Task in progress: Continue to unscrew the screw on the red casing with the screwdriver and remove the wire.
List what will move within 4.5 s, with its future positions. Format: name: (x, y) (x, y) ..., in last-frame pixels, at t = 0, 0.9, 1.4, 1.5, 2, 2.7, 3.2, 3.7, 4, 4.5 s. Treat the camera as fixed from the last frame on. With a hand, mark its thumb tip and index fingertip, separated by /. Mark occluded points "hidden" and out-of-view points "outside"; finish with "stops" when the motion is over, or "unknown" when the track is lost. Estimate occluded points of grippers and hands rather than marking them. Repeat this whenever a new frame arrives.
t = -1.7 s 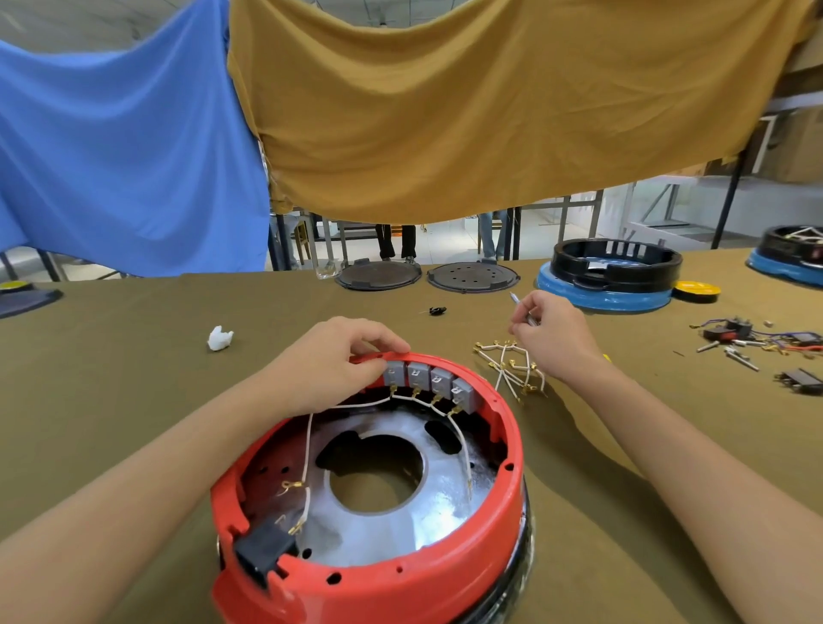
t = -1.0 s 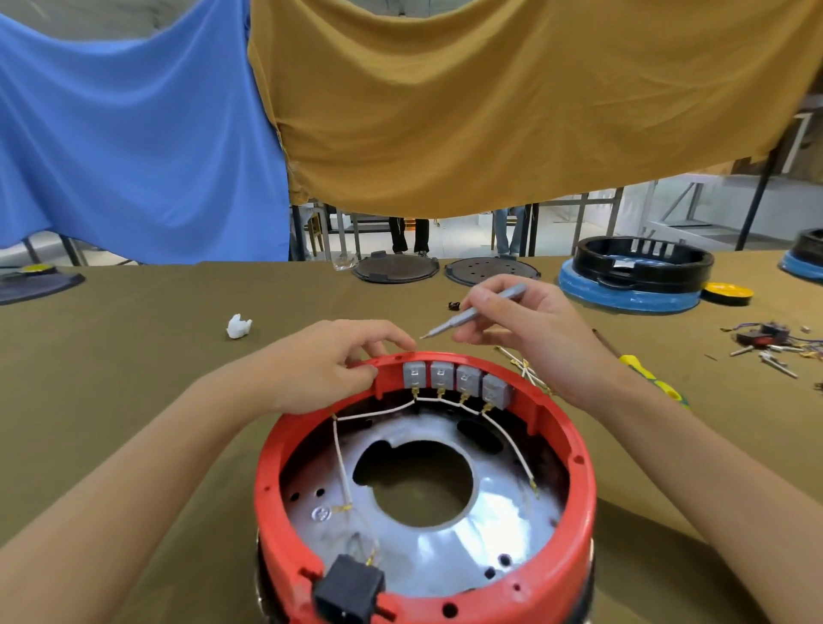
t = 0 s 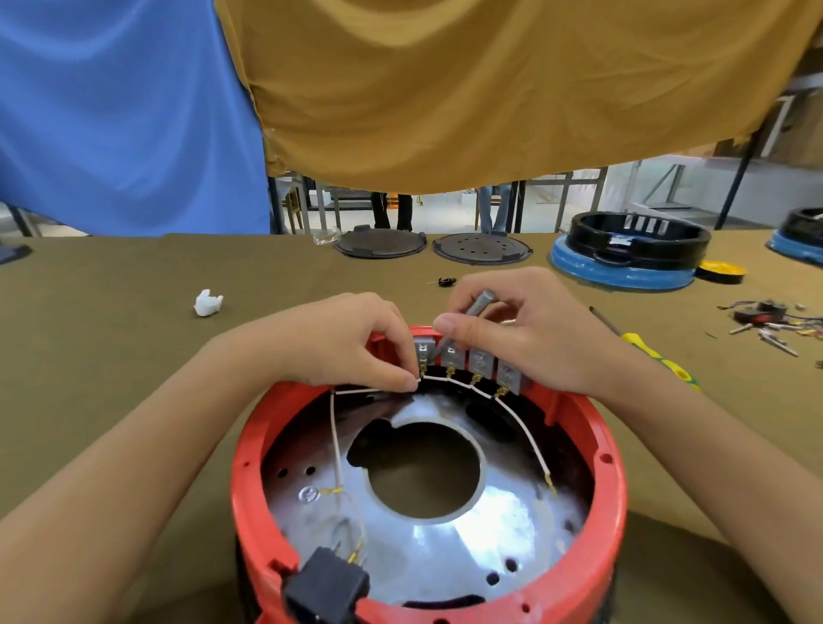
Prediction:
right hand: (437, 316)/(450, 331) (419, 313)/(444, 332) (425, 298)/(444, 320) (425, 297)/(444, 319) (428, 296)/(448, 318) (417, 328)/(429, 339) (422, 303)/(441, 325) (426, 315)/(443, 332) (431, 304)/(445, 325) (429, 317)/(445, 334)

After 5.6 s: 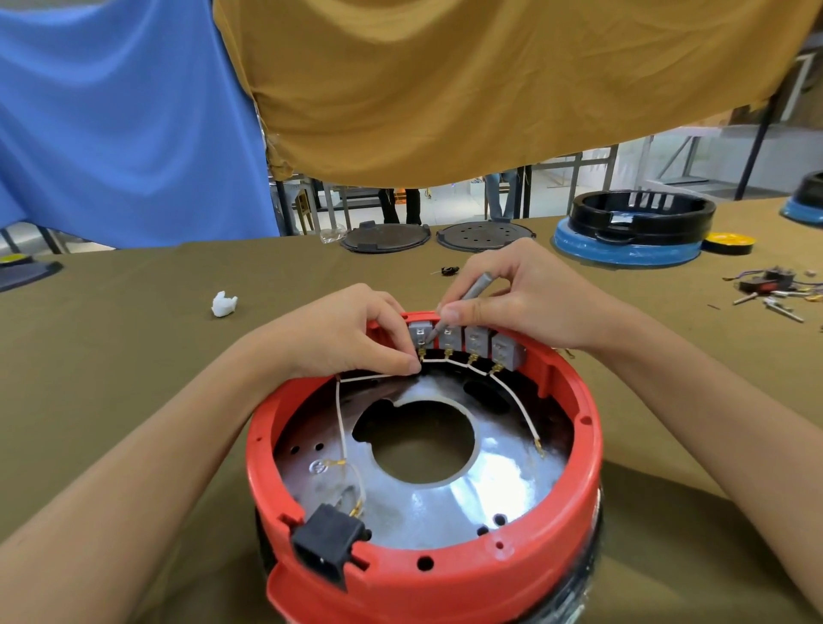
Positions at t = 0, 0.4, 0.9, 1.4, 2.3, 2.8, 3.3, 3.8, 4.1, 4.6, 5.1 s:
thin gray metal screwdriver: (458, 309) (452, 302) (452, 303) (447, 303) (444, 304) (448, 300) (446, 302) (447, 299) (450, 304) (451, 300) (474, 285)
right hand: (440, 310)/(442, 309) (431, 286)/(441, 307) (428, 291)/(444, 312) (421, 291)/(437, 311) (421, 294)/(438, 313) (424, 283)/(439, 307) (425, 285)/(437, 307) (426, 281)/(440, 305) (430, 293)/(439, 312) (431, 276)/(438, 307) (447, 263)/(468, 291)

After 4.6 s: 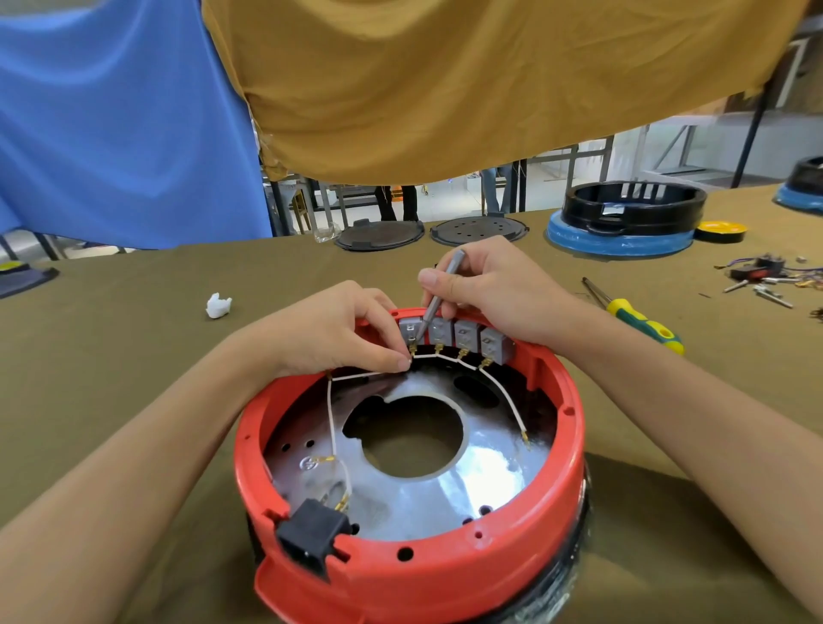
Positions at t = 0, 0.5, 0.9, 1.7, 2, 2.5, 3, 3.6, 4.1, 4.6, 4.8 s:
thin gray metal screwdriver: (438, 295) (460, 280) (454, 300) (460, 298) (464, 292) (461, 296) stops
left hand: (412, 366)/(415, 364) (411, 366)/(418, 361) (416, 367)/(428, 360) (416, 363)/(435, 355) (416, 366)/(434, 357) stops
right hand: (418, 272)/(426, 302) (432, 258)/(454, 286) (425, 299)/(442, 310) (434, 292)/(450, 311) (437, 278)/(452, 302) (439, 290)/(451, 304) (432, 274)/(448, 301) (440, 272)/(455, 298) (439, 277)/(452, 300) (440, 274)/(457, 297) (436, 279)/(455, 302)

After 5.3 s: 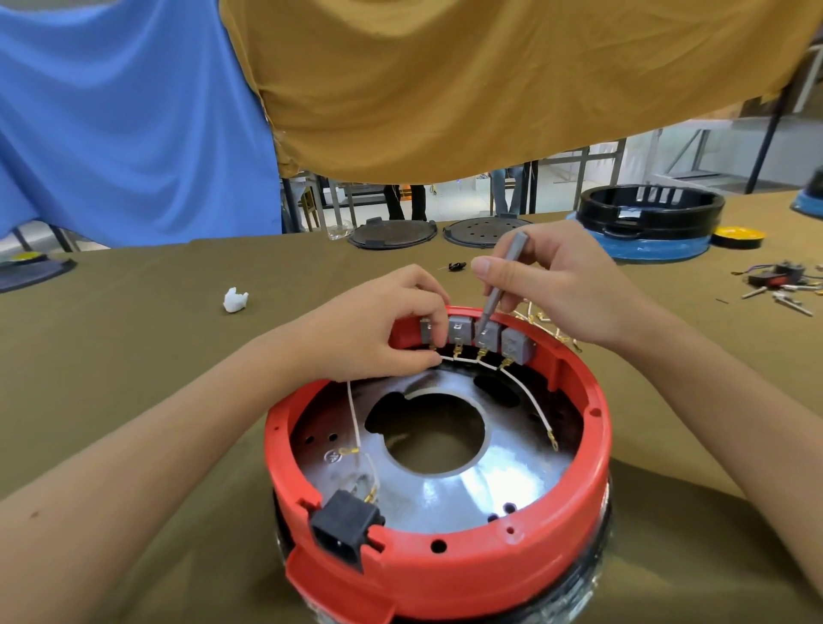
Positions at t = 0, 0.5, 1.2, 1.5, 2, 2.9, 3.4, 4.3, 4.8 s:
round red casing: (438, 452) (437, 453) (433, 452) (434, 453) (435, 453) (381, 447) stops
thin gray metal screwdriver: (500, 283) (505, 307) (507, 300) (503, 304) (506, 303) (470, 318) (454, 302) stops
white wire with brass terminals: (444, 359) (463, 360) (466, 360) (466, 360) (467, 360) (426, 354) stops
left hand: (439, 358)/(444, 346) (468, 364)/(472, 360) (469, 364)/(471, 363) (471, 365)/(472, 365) (473, 364)/(473, 363) (430, 360)/(427, 360) stops
right hand: (472, 260)/(488, 287) (471, 297)/(491, 316) (477, 278)/(501, 310) (474, 285)/(498, 314) (479, 276)/(501, 311) (449, 319)/(451, 324) (431, 284)/(453, 315) (435, 274)/(456, 311) (436, 279)/(456, 311)

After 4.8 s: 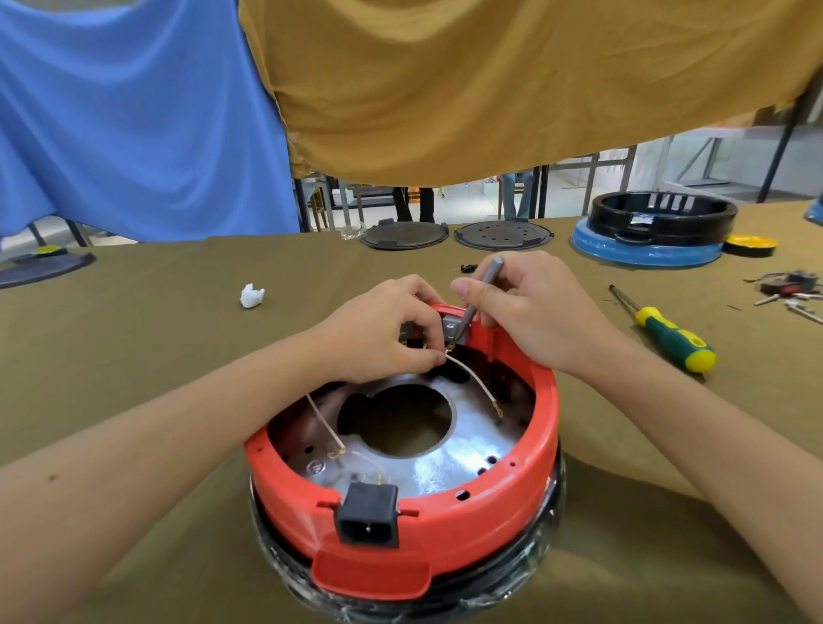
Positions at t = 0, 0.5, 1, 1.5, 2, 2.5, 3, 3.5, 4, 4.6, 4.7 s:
thin gray metal screwdriver: (476, 300) (479, 302) (478, 303) (483, 301) (461, 304) (440, 301) (451, 295) (456, 293) (456, 297) stops
left hand: (444, 358)/(439, 358) (442, 358)/(438, 359) (441, 359)/(439, 358) (426, 359)/(420, 354) (432, 359)/(428, 360) (429, 361)/(430, 358) (428, 358)/(426, 357) (427, 358)/(426, 356) (430, 363)/(427, 362) stops
right hand: (455, 277)/(474, 309) (457, 277)/(477, 312) (457, 276)/(475, 308) (465, 266)/(475, 303) (440, 296)/(450, 311) (409, 285)/(443, 310) (421, 280)/(445, 305) (431, 266)/(449, 299) (433, 272)/(448, 303) stops

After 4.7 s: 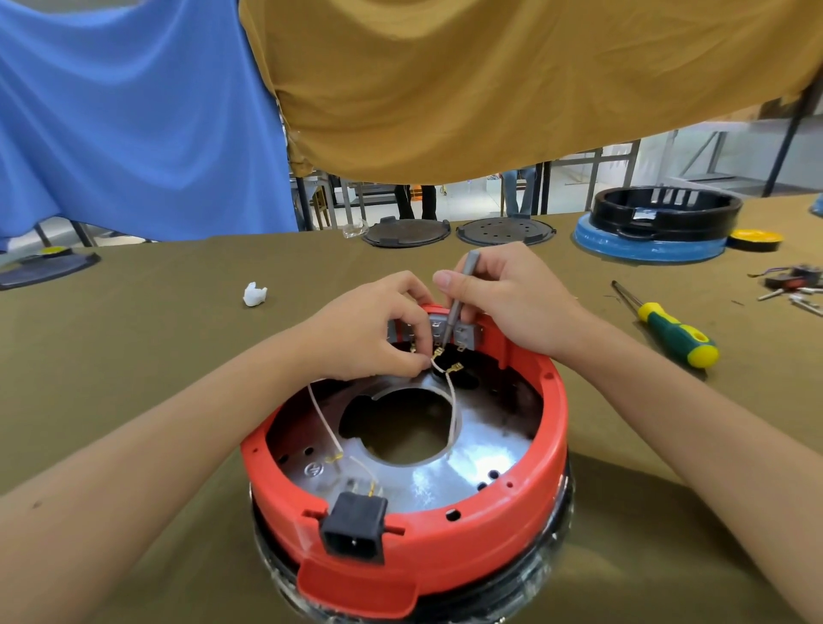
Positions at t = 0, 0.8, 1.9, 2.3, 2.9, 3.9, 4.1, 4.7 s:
thin gray metal screwdriver: (459, 297) (453, 304) (433, 291) (428, 299) (426, 306) (426, 294) stops
white wire with brass terminals: (430, 362) (418, 356) (404, 358) (409, 357) stops
left hand: (430, 363)/(428, 362) (416, 359)/(426, 322) (398, 364)/(398, 364) (404, 359)/(398, 361) (399, 361)/(398, 360) (407, 359)/(404, 360) (403, 361)/(402, 363) (402, 363)/(399, 366)
right hand: (434, 271)/(448, 302) (428, 287)/(445, 311) (409, 271)/(427, 298) (403, 286)/(423, 305) (403, 299)/(418, 314) (403, 277)/(419, 300) stops

